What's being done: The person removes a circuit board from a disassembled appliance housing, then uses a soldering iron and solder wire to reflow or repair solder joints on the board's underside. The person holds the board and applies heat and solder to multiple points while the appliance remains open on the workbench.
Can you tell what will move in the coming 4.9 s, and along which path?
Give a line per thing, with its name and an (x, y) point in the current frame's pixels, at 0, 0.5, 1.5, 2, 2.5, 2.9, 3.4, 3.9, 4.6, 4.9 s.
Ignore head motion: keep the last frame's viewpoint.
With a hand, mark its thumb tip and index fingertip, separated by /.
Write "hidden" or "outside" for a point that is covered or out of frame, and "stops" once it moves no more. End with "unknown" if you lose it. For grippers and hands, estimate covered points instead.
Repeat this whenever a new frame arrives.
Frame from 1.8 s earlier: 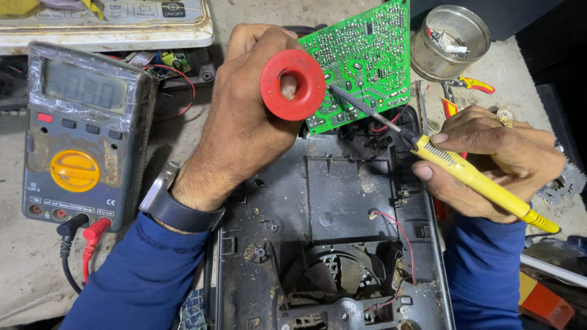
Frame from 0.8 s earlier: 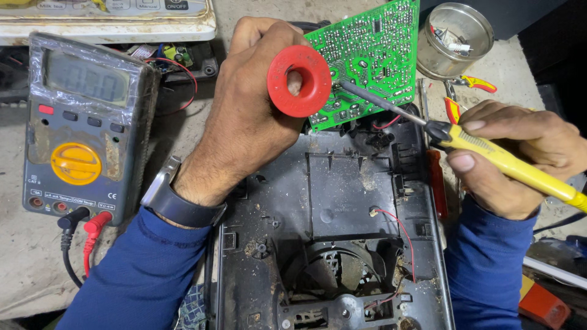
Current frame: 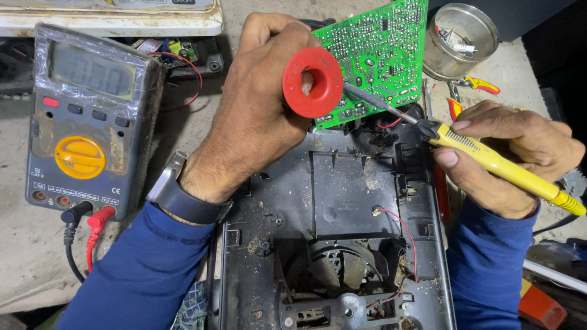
yellow soldering iron: (468, 148) (477, 129) (472, 132) (473, 133) (502, 125) (482, 141) (462, 164) (465, 160) (453, 177) (438, 187)
red spool of solder wire: (312, 82) (313, 86) (312, 89) (304, 70) (343, 35) (346, 71) (347, 85) (355, 87) (352, 80) (351, 80)
green circuit board: (370, 61) (370, 62) (366, 67) (374, 74) (369, 74) (377, 74) (363, 73) (373, 67) stops
left hand: (317, 91)/(315, 64) (321, 93)/(316, 66) (319, 92)/(312, 67) (314, 82)/(314, 63) (349, 55)/(345, 22) (321, 88)/(354, 52) (323, 103)/(361, 68) (316, 99)/(344, 73) (327, 92)/(356, 69) (326, 92)/(354, 63)
right hand: (443, 144)/(469, 129) (462, 120)/(471, 120) (456, 124)/(468, 121) (461, 130)/(471, 126) (509, 123)/(512, 117) (479, 137)/(493, 132) (449, 155)/(473, 145) (450, 148)/(471, 142) (428, 167)/(460, 158) (416, 176)/(442, 166)

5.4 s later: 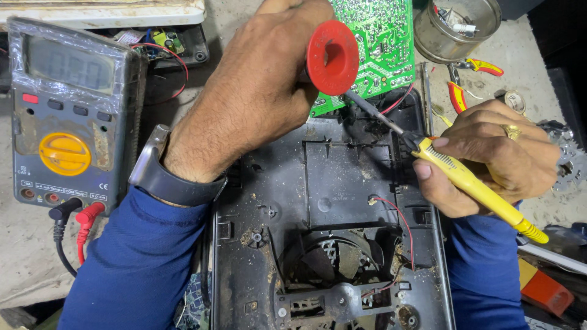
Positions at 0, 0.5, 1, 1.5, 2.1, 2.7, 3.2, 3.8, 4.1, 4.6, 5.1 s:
yellow soldering iron: (442, 165) (442, 166) (447, 161) (442, 164) (435, 165) (489, 160) (436, 169) (413, 191) (404, 187) (405, 187) (390, 194)
red spool of solder wire: (330, 59) (336, 67) (339, 72) (336, 66) (331, 54) (331, 47) (325, 54) (319, 45) (323, 47) stops
green circuit board: (358, 47) (360, 46) (358, 44) (356, 47) (355, 49) (354, 57) (345, 62) stops
left hand: (307, 79)/(345, 35) (302, 80)/(331, 52) (302, 82)/(324, 57) (303, 81)/(333, 46) (313, 71)/(338, 26) (305, 69)/(314, 39) (314, 72)/(315, 26) (307, 69)/(308, 27) (314, 73)/(310, 34) (311, 68)/(312, 30) (308, 67)/(312, 39)
right hand: (421, 152)/(455, 145) (416, 153)/(448, 144) (421, 153)/(454, 144) (418, 154)/(451, 146) (410, 155)/(437, 149) (454, 153)/(478, 136) (415, 162)/(443, 152) (394, 179)/(426, 182) (388, 177)/(416, 177) (388, 175)/(416, 181) (377, 182)/(397, 186)

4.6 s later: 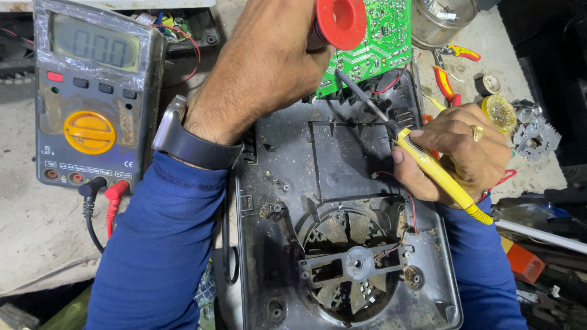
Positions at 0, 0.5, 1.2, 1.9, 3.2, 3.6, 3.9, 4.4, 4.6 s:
yellow soldering iron: (414, 149) (402, 154) (398, 155) (399, 157) (432, 141) (437, 130) (434, 133) (421, 149) (419, 148)
red spool of solder wire: (338, 20) (340, 23) (343, 25) (342, 27) (351, 44) (350, 48) (353, 50) (348, 38) (348, 33)
green circuit board: (359, 34) (358, 35) (358, 36) (360, 36) (369, 27) stops
left hand: (325, 41)/(329, 2) (321, 41)/(328, 11) (331, 47)/(332, 11) (327, 47)/(333, 11) (321, 51)/(341, 29) (322, 58)/(343, 36) (326, 57)/(347, 35) (324, 51)/(351, 19) (328, 50)/(360, 13)
right hand: (397, 140)/(424, 143) (388, 146)/(409, 144) (382, 147)/(403, 145) (383, 148)/(401, 147) (415, 137)/(439, 125) (426, 127)/(447, 119) (420, 131)/(442, 119) (399, 144)/(423, 133) (395, 142)/(421, 134)

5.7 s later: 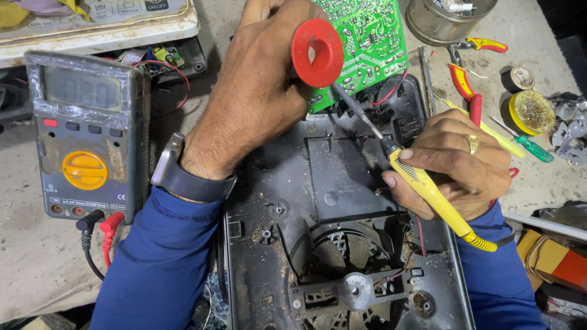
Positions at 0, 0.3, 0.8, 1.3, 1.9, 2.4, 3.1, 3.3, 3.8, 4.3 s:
yellow soldering iron: (409, 172) (411, 170) (412, 169) (409, 168) (413, 170) (413, 165) (502, 83) (464, 60) (460, 52) (509, 69)
red spool of solder wire: (316, 54) (317, 57) (323, 62) (321, 59) (299, 31) outside (332, 33) (342, 58) (343, 59) (317, 51)
green circuit board: (350, 44) (350, 44) (351, 45) (348, 44) (366, 43) (366, 46) stops
left hand: (309, 63)/(317, 37) (308, 68)/(320, 37) (303, 78)/(320, 44) (302, 73)/(320, 41) (310, 33)/(309, 5) (286, 30)/(272, 22) (353, 71)/(348, 26) (360, 73)/(358, 48) (347, 86)/(362, 54) (325, 56)/(331, 46)
right hand: (388, 164)/(411, 153) (389, 165)/(413, 152) (391, 164)/(413, 152) (389, 165)/(412, 153) (393, 165)/(414, 153) (395, 163)/(417, 149) (494, 120)/(504, 54) (394, 92)/(451, 30) (391, 79)/(453, 16) (479, 98)/(518, 36)

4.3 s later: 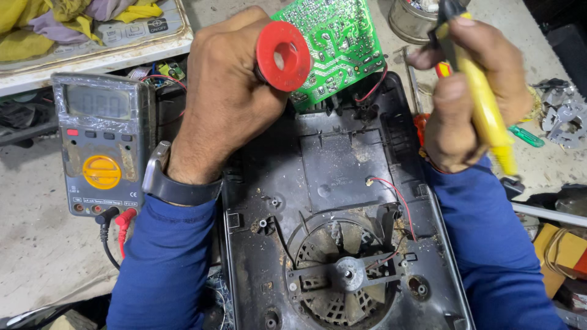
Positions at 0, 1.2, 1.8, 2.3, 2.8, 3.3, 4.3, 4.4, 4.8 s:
yellow soldering iron: (463, 57) (440, 97) (431, 105) (432, 98) (438, 93) (439, 93) (440, 92) (440, 92) (439, 97)
red spool of solder wire: (281, 57) (291, 65) (294, 67) (295, 63) stops
left hand: (290, 60)/(293, 50) (281, 82)/(294, 47) stops
right hand: (438, 87)/(469, 26) (448, 100)/(446, 86) (429, 106)/(433, 92) (438, 98)/(438, 85) (444, 89)/(440, 81) (449, 87)/(439, 80) (450, 84)/(443, 80) (449, 86)/(442, 80) (443, 95)/(444, 84)

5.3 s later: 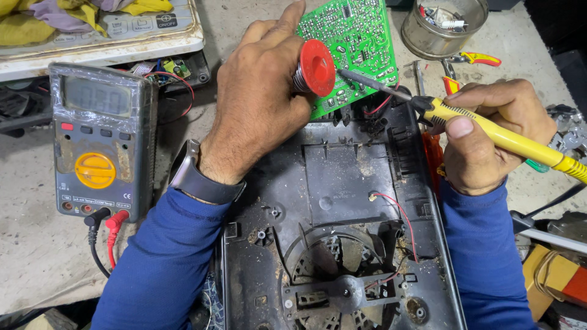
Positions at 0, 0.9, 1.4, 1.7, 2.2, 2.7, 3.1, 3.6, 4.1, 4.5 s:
yellow soldering iron: (457, 118) (452, 116) (451, 115) (450, 115) (453, 116) (479, 118) (470, 119) (464, 116) (462, 109) (473, 98)
red spool of solder wire: (313, 69) (312, 70) (313, 72) (313, 73) (314, 75) (318, 79) (322, 84) (321, 82) (328, 95) (332, 95)
left hand: (298, 87)/(307, 57) (297, 89)/(307, 60) (299, 87)/(305, 65) (298, 88)/(305, 64) (298, 90)/(307, 66) (303, 96)/(317, 73) (305, 100)/(321, 75) (298, 103)/(317, 73) (317, 99)/(315, 82) (314, 98)/(322, 80)
right hand: (461, 119)/(466, 103) (454, 119)/(458, 106) (455, 113)/(457, 100) (456, 116)/(458, 100) (460, 116)/(460, 103) (496, 120)/(484, 101) (482, 115)/(473, 109) (477, 107)/(468, 105) (475, 101)/(467, 101) (491, 85)/(472, 90)

